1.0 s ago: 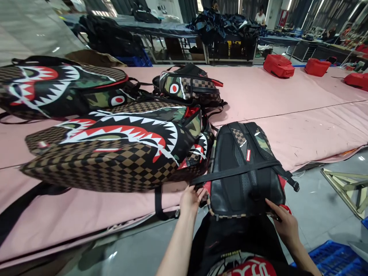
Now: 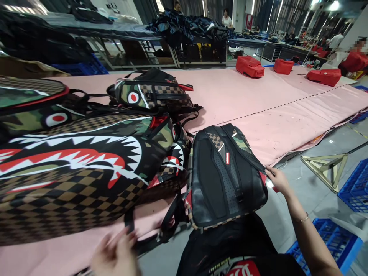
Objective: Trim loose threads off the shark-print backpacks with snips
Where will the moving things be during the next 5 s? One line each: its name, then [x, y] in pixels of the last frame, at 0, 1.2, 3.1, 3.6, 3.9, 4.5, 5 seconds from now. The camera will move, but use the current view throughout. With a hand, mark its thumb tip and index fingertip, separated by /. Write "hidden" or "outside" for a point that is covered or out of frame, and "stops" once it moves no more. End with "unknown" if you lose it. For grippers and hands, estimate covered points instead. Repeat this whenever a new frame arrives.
shark-print checkered backpack: [225, 176] [229, 182] [234, 185] [231, 182] [231, 184] [226, 173] [228, 174]
red-handled thread snips: [273, 184] [261, 141] [333, 126] [263, 177] [252, 167] [233, 128] [234, 138]
left hand: [129, 233]/[113, 230] [194, 194]/[185, 179] unknown
right hand: [267, 170]/[266, 167] [258, 142]/[256, 144] [312, 124]/[314, 108] [254, 167]/[251, 164] [252, 164]/[241, 161] [234, 128]/[228, 125] [229, 146]/[230, 138]

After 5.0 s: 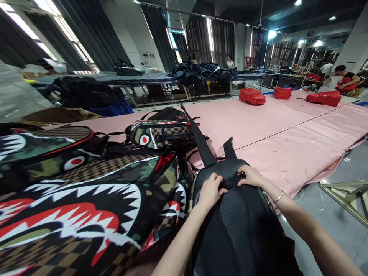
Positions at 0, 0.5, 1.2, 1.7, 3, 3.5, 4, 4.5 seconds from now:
shark-print checkered backpack: [239, 226] [237, 252] outside outside outside outside outside outside
red-handled thread snips: [243, 174] [259, 187] [241, 218] [258, 228] outside outside outside outside
left hand: [225, 190]/[223, 182] [234, 225]/[236, 223] outside outside [225, 273]/outside outside outside outside
right hand: [238, 185]/[238, 175] [256, 190]/[246, 195] [233, 222]/[227, 237] [245, 237]/[239, 247] outside outside outside outside

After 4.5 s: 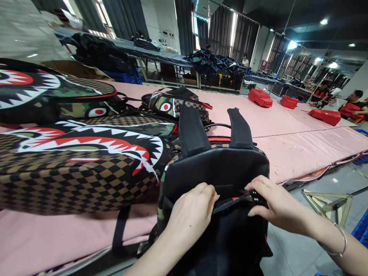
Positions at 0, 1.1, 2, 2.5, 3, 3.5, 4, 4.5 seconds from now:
shark-print checkered backpack: [214, 213] [207, 218] [207, 213] [211, 199] [214, 187] [214, 204] [211, 206] [209, 210]
red-handled thread snips: [256, 199] [227, 190] [250, 214] [243, 211] [237, 209] [235, 205] [239, 178] [251, 166]
left hand: [214, 194]/[212, 203] [210, 192]/[209, 199] [221, 197]/[229, 204] unknown
right hand: [251, 207]/[246, 196] [226, 193]/[228, 194] [248, 210]/[250, 217] unknown

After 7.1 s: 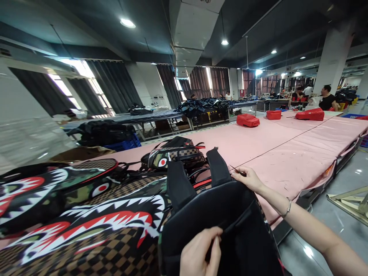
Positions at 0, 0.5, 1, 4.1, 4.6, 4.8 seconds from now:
shark-print checkered backpack: [219, 234] [220, 231] [219, 234] [222, 233] [251, 213] [254, 207]
red-handled thread snips: [239, 172] [238, 174] [239, 172] [259, 181] [289, 205] [305, 217]
left hand: [216, 241]/[223, 235] [226, 182]/[226, 185] [210, 183]/[211, 187] unknown
right hand: [232, 175]/[234, 178] [232, 176]/[234, 180] [236, 178]/[235, 173] [250, 177]/[247, 180] unknown

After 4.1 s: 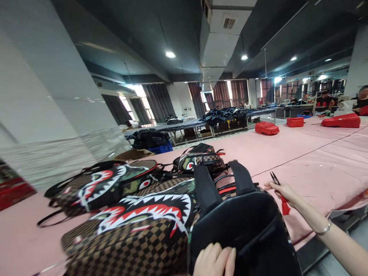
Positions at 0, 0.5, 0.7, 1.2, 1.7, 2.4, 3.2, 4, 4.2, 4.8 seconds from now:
shark-print checkered backpack: [241, 238] [271, 220] [274, 217] [249, 224] [258, 225] [260, 235] [253, 244] [250, 244] [247, 244] [236, 245]
red-handled thread snips: [279, 190] [315, 221] [336, 239] [279, 236] [269, 237] outside outside outside outside outside

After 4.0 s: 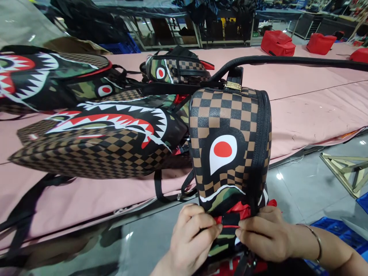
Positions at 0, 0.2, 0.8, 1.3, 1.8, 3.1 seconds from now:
shark-print checkered backpack: [230, 169] [226, 169] [213, 168] [220, 170] [227, 166] [222, 169]
red-handled thread snips: [260, 234] [257, 231] [248, 234] [245, 228] [250, 225] [253, 228]
left hand: [212, 225]/[220, 234] [209, 225]/[215, 232] [218, 197]/[220, 200] [228, 204]/[220, 209] [181, 233]/[178, 243] [208, 224]/[213, 228]
right hand: [245, 234]/[246, 240] [241, 233]/[245, 241] [228, 231]/[231, 240] [232, 230]/[232, 236] [238, 223]/[237, 225] [235, 230]/[236, 234]

